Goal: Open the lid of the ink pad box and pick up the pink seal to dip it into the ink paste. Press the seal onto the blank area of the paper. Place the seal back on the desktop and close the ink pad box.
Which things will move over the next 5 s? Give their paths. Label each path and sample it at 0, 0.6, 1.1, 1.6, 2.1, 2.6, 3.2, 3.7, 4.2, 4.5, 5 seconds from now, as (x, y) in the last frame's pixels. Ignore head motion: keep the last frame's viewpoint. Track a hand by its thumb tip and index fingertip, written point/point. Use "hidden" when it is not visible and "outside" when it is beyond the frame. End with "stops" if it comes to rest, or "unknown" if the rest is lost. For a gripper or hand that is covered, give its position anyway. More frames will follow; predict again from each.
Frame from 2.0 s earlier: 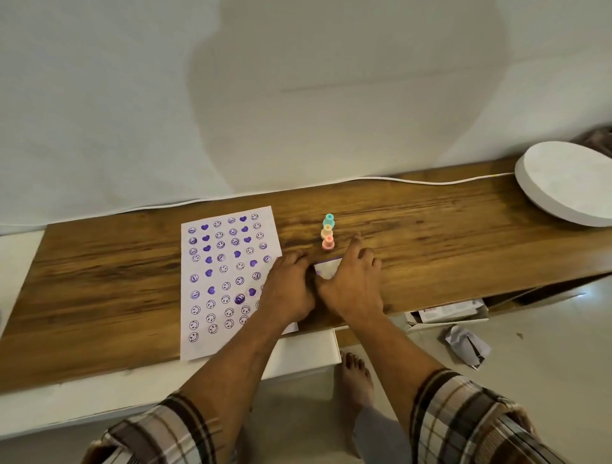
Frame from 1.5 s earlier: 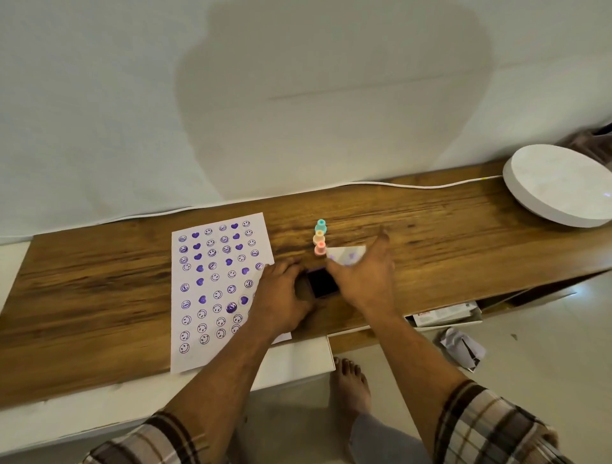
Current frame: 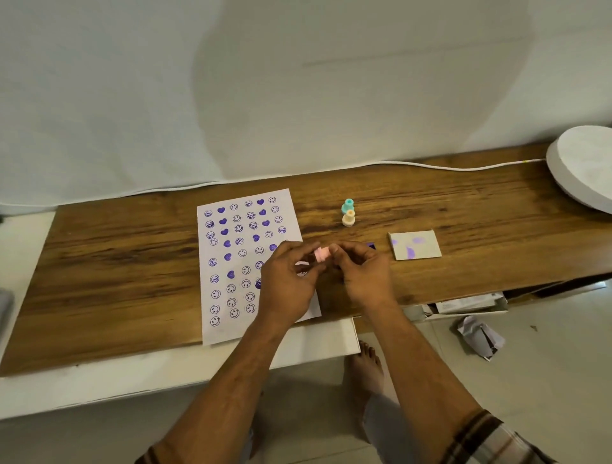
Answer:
pink seal stamp: (323, 254) (324, 252) (361, 253) (358, 257) (315, 272) (307, 289) (307, 291) (325, 243) (315, 242) (316, 245) (312, 246)
small pink seal cap: (318, 255) (319, 252) (289, 239) (279, 238) (241, 232) (223, 230) (225, 230) (267, 237) (300, 247) stops
left hand: (324, 262)/(317, 242) (320, 258)/(318, 245) (290, 242)/(287, 235) (282, 242)/(279, 234) (244, 239)/(242, 232) (226, 235)/(225, 229) (228, 236)/(226, 229) (270, 246)/(266, 231) (300, 256)/(299, 240) stops
right hand: (333, 247)/(332, 242) (330, 247)/(331, 244) (361, 252)/(362, 244) (359, 257)/(363, 252) (312, 281)/(314, 266) (307, 294)/(306, 278) (307, 296)/(308, 281) (321, 245)/(330, 232) (317, 248)/(321, 233) stops

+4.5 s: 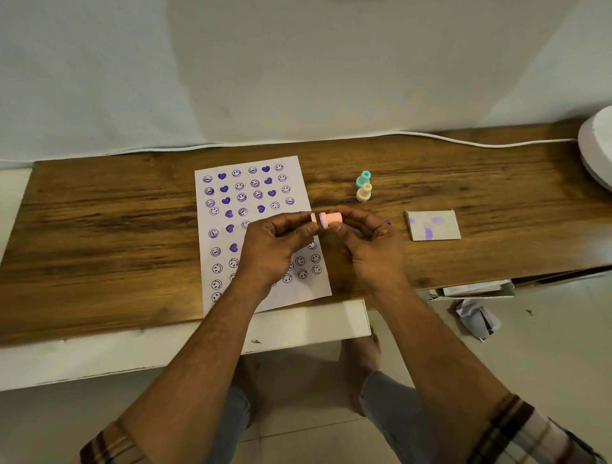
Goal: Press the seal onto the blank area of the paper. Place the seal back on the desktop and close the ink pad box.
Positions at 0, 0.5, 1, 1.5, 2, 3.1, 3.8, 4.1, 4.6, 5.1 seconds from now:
white ink pad lid with purple stains: (433, 225) (433, 225) (433, 225) (433, 225) hidden (394, 224) (370, 234) (367, 233) (366, 232) (374, 240)
pink seal stamp: (331, 220) (327, 222) (353, 203) (388, 194) (387, 200) stops
small pink seal cap: (314, 219) (316, 224) (343, 203) hidden hidden hidden hidden hidden hidden hidden
left hand: (313, 228)/(310, 214) (315, 230)/(311, 215) (290, 205)/(308, 201) (288, 204)/(310, 200) (362, 264)/(339, 220) (358, 261)/(343, 223) (345, 254)/(344, 228) (344, 252)/(341, 228) (347, 257)/(340, 224) (248, 223)/(223, 200)
right hand: (333, 225)/(338, 209) (330, 228)/(334, 210) (359, 209)/(365, 192) (388, 196)/(392, 181) (405, 198)/(422, 177) (369, 225)/(429, 196) (349, 234)/(401, 204) (346, 231)/(399, 204) (345, 230)/(399, 204) (294, 230)/(317, 198)

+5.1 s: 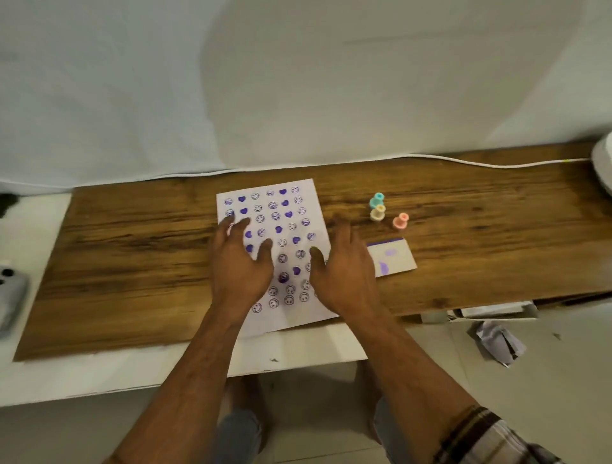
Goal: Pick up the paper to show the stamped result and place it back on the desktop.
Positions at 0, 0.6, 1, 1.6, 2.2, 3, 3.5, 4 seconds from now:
paper with purple stamps: (279, 255) (270, 255) (273, 224) hidden hidden hidden (253, 239) (262, 259)
left hand: (269, 243)/(246, 222) (222, 246)/(234, 240) (200, 211)/(208, 205) unknown
right hand: (312, 251)/(335, 220) (306, 256)/(321, 224) (343, 201)/(337, 194) unknown

